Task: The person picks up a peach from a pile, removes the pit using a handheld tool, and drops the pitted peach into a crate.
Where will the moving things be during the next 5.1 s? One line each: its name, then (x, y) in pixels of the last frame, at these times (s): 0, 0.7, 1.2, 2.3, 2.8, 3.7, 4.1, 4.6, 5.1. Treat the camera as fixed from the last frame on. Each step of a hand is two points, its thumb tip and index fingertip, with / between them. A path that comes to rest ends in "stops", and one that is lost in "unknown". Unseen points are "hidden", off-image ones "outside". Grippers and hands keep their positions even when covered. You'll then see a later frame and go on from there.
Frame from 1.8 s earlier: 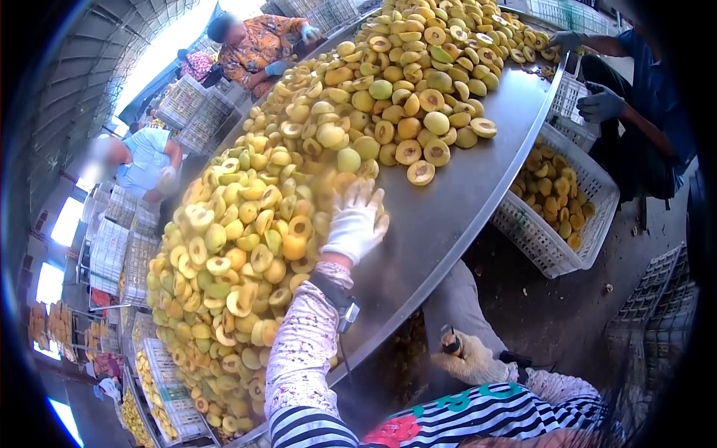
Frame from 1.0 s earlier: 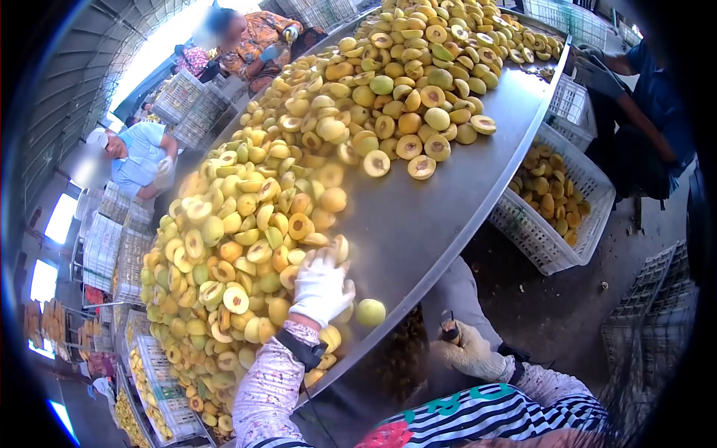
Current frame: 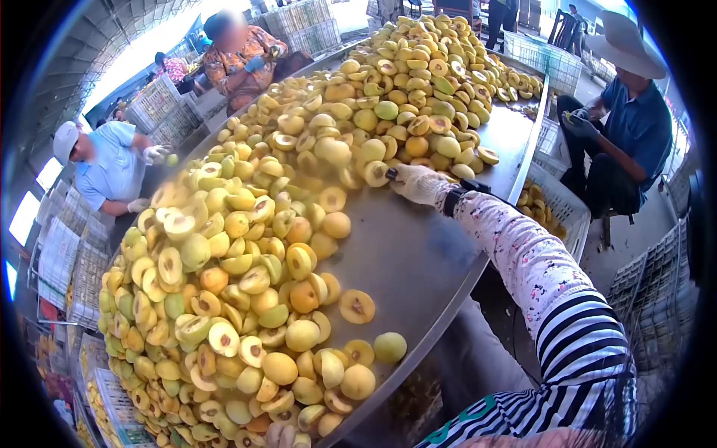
pitting tool with dark handle: (392, 174) (344, 186) (356, 180) (339, 184) (321, 194) (370, 445) outside outside outside
left hand: (287, 427)/(278, 408) (276, 412)/(266, 397) (271, 416)/(260, 401) (263, 433)/(248, 420) (262, 444)/(245, 432) outside outside/(367, 439) (357, 443)/(364, 422) outside/(336, 441)
right hand: (394, 182)/(398, 174) (343, 197)/(353, 197) (354, 190)/(360, 187) (346, 191)/(348, 183) (334, 210)/(327, 191) outside outside outside outside

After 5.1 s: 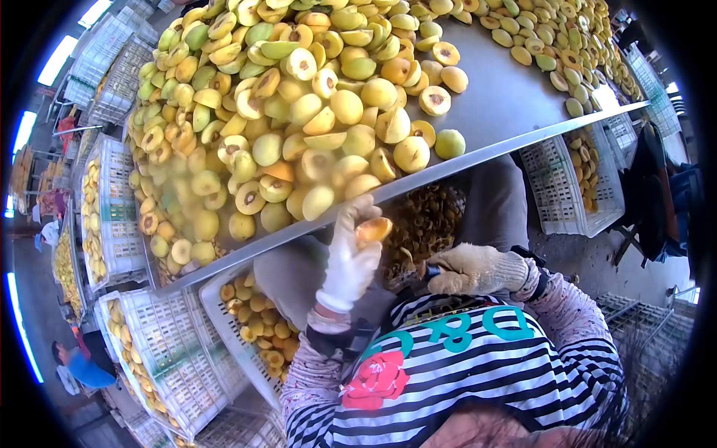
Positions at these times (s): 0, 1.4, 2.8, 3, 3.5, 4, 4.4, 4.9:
pitting tool with dark handle: (429, 271) (418, 255) (457, 142) (442, 127) (400, 191) (418, 239) (425, 212) (422, 229)
orange-yellow peach half: (373, 231) (400, 263) hidden hidden hidden hidden hidden hidden
pale yellow peach half: (318, 203) (318, 203) (411, 262) (438, 255) (447, 294) (389, 229) (392, 228) (402, 227)
left hand: (377, 241)/(368, 200) (395, 258)/(368, 216) (417, 245)/(421, 221) (454, 273)/(462, 241) (470, 293)/(485, 261) (376, 214)/(387, 180) (379, 216)/(387, 196) (397, 213)/(390, 185)
right hand: (429, 283)/(431, 276) (425, 271)/(434, 266) (475, 144)/(466, 171) (454, 127)/(444, 144) (394, 213)/(402, 192) (420, 254)/(418, 268) (415, 230)/(412, 227) (415, 261)/(409, 240)

